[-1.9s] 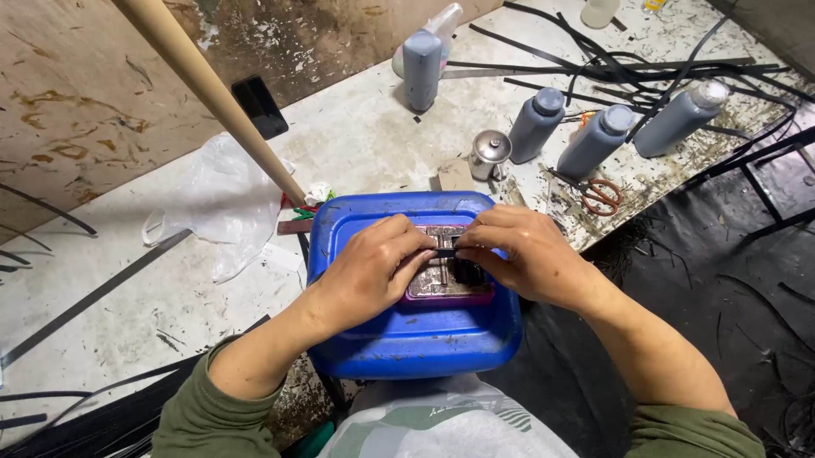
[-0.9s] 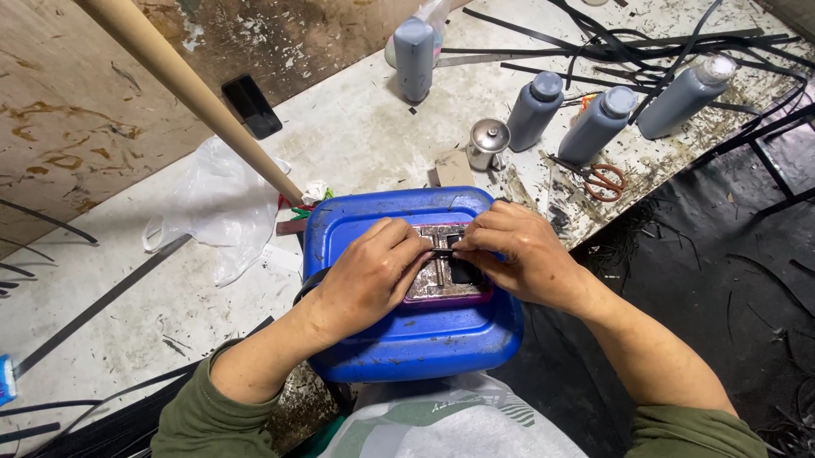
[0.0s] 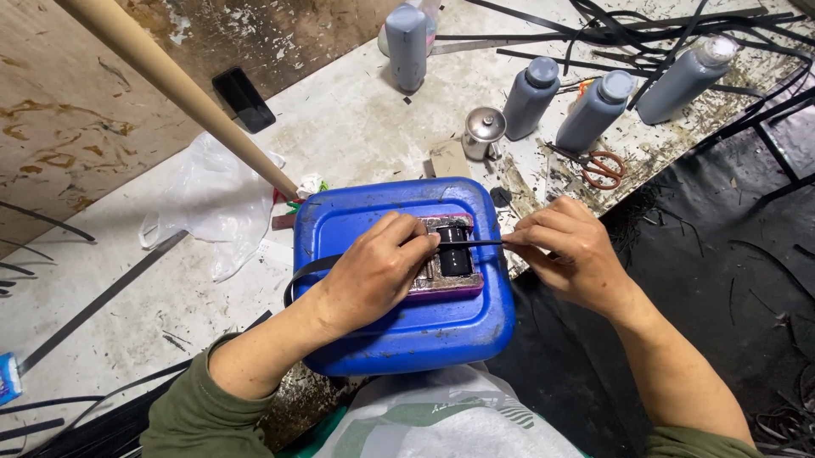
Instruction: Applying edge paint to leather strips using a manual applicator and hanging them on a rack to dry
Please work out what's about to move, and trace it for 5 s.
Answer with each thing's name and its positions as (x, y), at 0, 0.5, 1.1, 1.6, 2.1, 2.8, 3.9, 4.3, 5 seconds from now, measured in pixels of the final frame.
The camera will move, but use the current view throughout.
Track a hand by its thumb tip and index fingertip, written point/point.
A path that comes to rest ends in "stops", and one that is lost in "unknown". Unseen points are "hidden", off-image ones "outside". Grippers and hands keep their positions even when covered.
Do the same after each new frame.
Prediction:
black leather strip: (309, 267) (314, 267) (315, 270) (319, 271) (323, 271) (324, 271) (326, 267) (331, 263) (457, 249)
left hand: (425, 250)/(429, 253) (435, 247)/(446, 245) (438, 251)/(448, 245) (426, 252)/(439, 252) stops
right hand: (507, 243)/(510, 246) (532, 249)/(533, 237) (472, 240)/(476, 244) (523, 241)/(523, 244) (512, 251)/(506, 234) (493, 244)/(497, 248) (454, 241)/(462, 247) (501, 240)/(503, 242) (519, 250)/(520, 235)

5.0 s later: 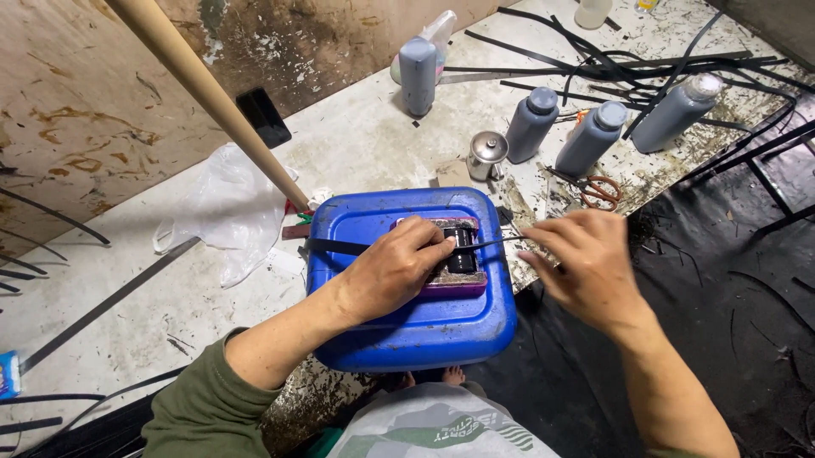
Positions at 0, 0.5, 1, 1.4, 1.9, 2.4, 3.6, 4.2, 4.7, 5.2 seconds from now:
black leather strip: (466, 247) (460, 249) (473, 250) (481, 251) (461, 252) (474, 249) (462, 249) (465, 249) (494, 249) (494, 242)
right hand: (524, 249)/(524, 235) (470, 242)/(478, 248) (532, 249)/(533, 252) (558, 254)/(562, 254) (472, 248)/(474, 244) (498, 244)/(505, 249) (468, 249)/(471, 245) (480, 244)/(485, 246) (546, 245)/(547, 247) (526, 257)/(526, 238)

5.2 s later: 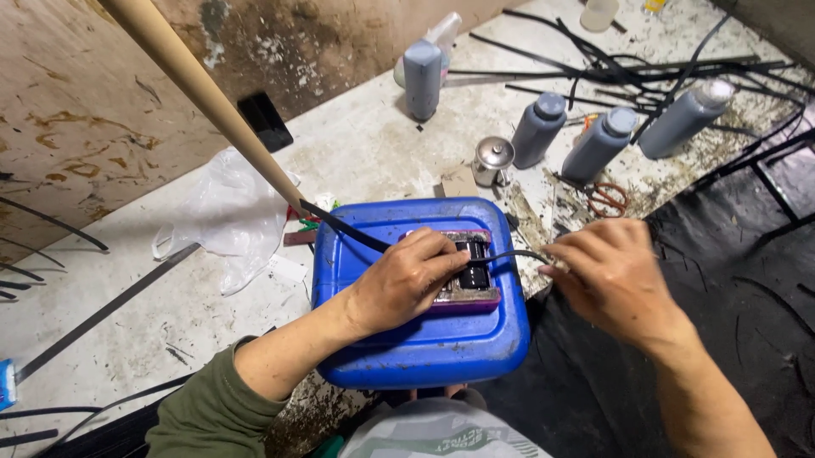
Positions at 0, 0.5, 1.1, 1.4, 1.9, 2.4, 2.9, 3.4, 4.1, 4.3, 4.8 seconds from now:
black leather strip: (509, 254) (474, 260) (506, 261) (522, 262) (470, 260) (488, 262) (522, 263) (473, 263) (498, 258) (503, 258) (515, 258)
right hand: (543, 270)/(543, 250) (475, 255)/(485, 257) (545, 260)/(547, 261) (565, 262)/(569, 265) (475, 255)/(480, 254) (510, 256)/(513, 258) (557, 266)/(558, 265) (479, 254)/(487, 258) (526, 250)/(523, 256) (534, 251)/(531, 257) (548, 251)/(544, 258)

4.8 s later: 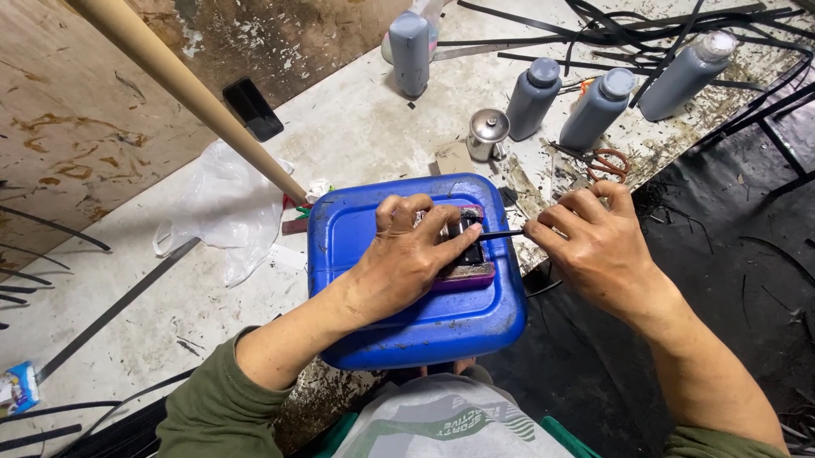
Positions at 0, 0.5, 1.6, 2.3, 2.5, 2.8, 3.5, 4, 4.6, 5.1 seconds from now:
black leather strip: (507, 234) (513, 234) (565, 418) outside outside outside outside outside outside hidden
left hand: (452, 241)/(472, 236) (456, 243)/(482, 233) (546, 408)/(529, 424) outside outside outside outside outside outside unknown
right hand: (540, 225)/(537, 233) (544, 223)/(542, 231) (581, 421)/(583, 436) outside outside outside outside outside unknown

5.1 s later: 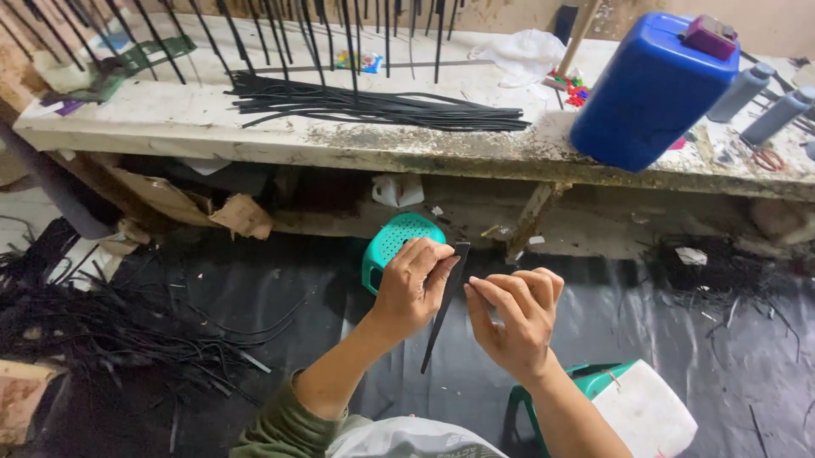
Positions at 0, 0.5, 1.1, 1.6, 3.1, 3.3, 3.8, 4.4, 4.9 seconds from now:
black leather strip: (441, 318) (360, 356) (210, 454) outside outside outside hidden hidden hidden
left hand: (454, 262)/(453, 260) (376, 291)/(376, 288) (232, 377)/(234, 372) (127, 441)/(135, 434) unknown
right hand: (469, 286)/(471, 285) (380, 317)/(381, 321) (215, 425)/(223, 424) outside unknown

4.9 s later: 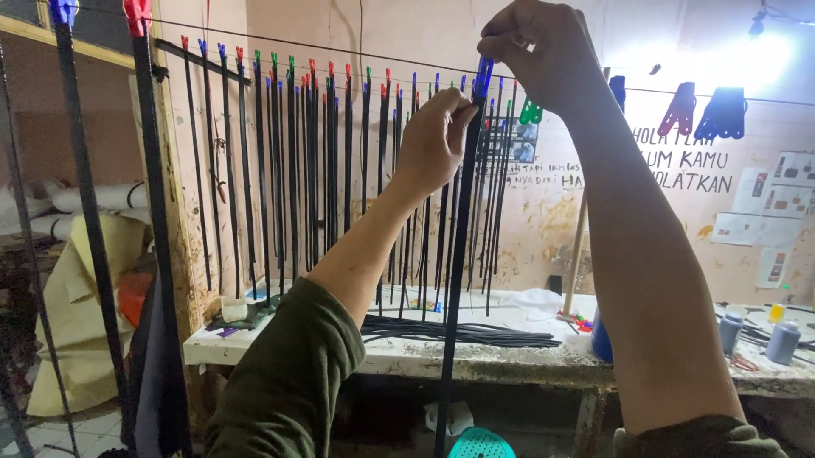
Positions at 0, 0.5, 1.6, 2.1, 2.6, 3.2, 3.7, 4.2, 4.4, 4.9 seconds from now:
black leather strip: (455, 280) (457, 282) (316, 240) (275, 235) (256, 228) (243, 233) (236, 260) (229, 291) hidden hidden
blue clothespin: (484, 74) (483, 75) (317, 56) (275, 41) (236, 27) (213, 33) hidden hidden hidden hidden
left hand: (472, 109)/(467, 118) (472, 105)/(468, 118) (319, 286)/(316, 263) (274, 300)/(267, 277) (263, 294)/(252, 268) (261, 300)/(240, 272) (261, 307)/(224, 266) (358, 439)/(331, 386) outside/(436, 419) (559, 456)/(556, 442)
right hand: (484, 41)/(486, 39) (482, 46)/(487, 36) (314, 23)/(318, 13) unknown

